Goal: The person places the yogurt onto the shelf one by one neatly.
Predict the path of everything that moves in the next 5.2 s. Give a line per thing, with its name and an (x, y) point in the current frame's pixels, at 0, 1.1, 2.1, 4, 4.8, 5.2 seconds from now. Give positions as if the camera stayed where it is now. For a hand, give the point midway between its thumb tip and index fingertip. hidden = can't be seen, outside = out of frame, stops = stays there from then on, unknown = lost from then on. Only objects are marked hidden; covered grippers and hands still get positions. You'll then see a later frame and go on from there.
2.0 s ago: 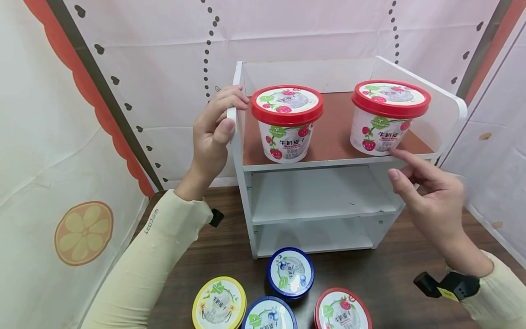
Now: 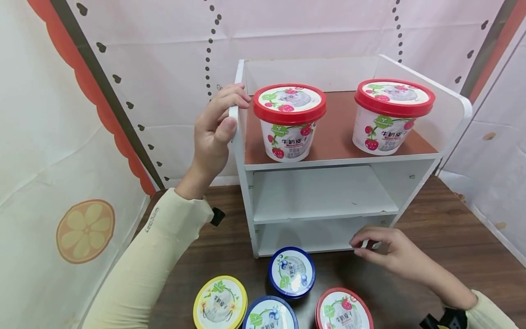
red-lidded strawberry yogurt cup: (344, 314) (344, 314) (343, 315) (350, 253) (349, 232) (343, 225)
right hand: (342, 247) (339, 287) (332, 303) (347, 250) (347, 236) (341, 229)

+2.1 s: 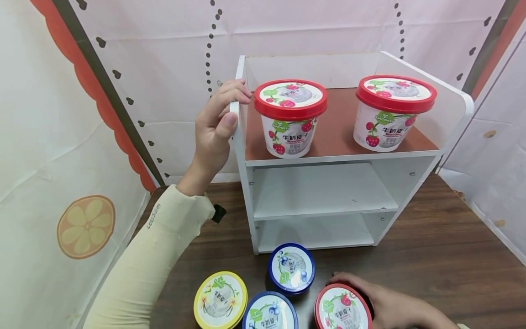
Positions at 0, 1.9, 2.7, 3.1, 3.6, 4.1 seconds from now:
red-lidded strawberry yogurt cup: (343, 311) (350, 249) (350, 228) (344, 221) (345, 214) (341, 207)
right hand: (332, 299) (347, 247) (347, 233) (341, 226) (343, 219) (339, 211)

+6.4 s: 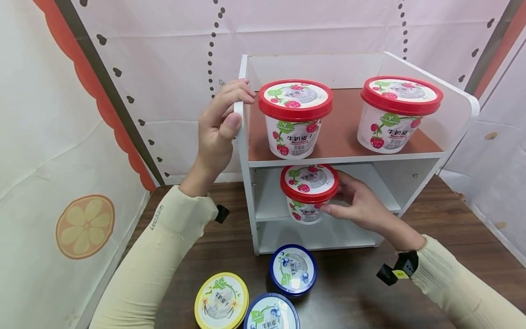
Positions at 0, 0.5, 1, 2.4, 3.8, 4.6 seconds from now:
red-lidded strawberry yogurt cup: (308, 192) (300, 193) (295, 191) (290, 187) stops
right hand: (310, 189) (302, 191) (297, 189) (296, 186) (331, 210) (328, 233)

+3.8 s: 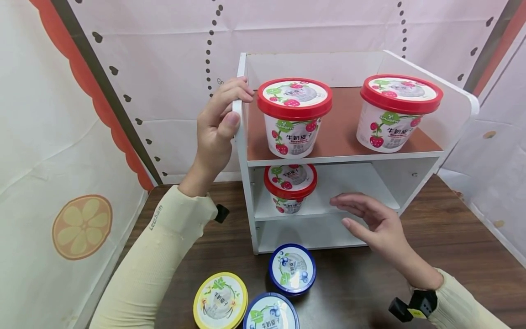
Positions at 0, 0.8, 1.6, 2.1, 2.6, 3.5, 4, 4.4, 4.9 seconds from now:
blue-lidded blueberry yogurt cup: (293, 271) (293, 271) (293, 271) (293, 271) (293, 271) (293, 271) (293, 271) (302, 261) (314, 251)
right hand: (330, 209) (327, 233) (316, 240) (305, 254) (292, 264) (286, 269) (286, 269) (296, 259) (308, 248)

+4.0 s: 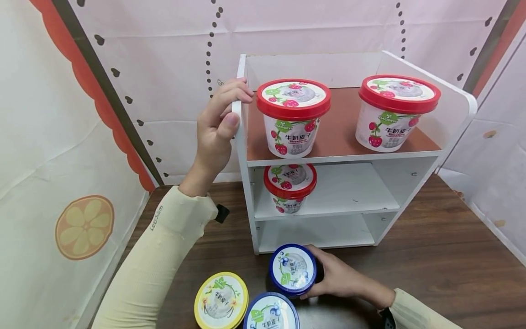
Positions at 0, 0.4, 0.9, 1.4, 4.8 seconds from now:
blue-lidded blueberry yogurt cup: (293, 271) (302, 261) (314, 251) (324, 248) hidden
right hand: (286, 269) (297, 258) (308, 248) (319, 246) unknown

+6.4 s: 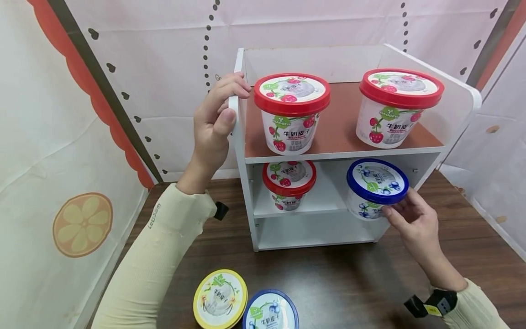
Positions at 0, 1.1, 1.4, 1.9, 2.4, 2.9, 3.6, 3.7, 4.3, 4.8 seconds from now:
blue-lidded blueberry yogurt cup: (375, 188) (375, 180) stops
right hand: (376, 193) (374, 184) (371, 184) (374, 184) (379, 192) (375, 203) (362, 222) (350, 229) (299, 272) (284, 299)

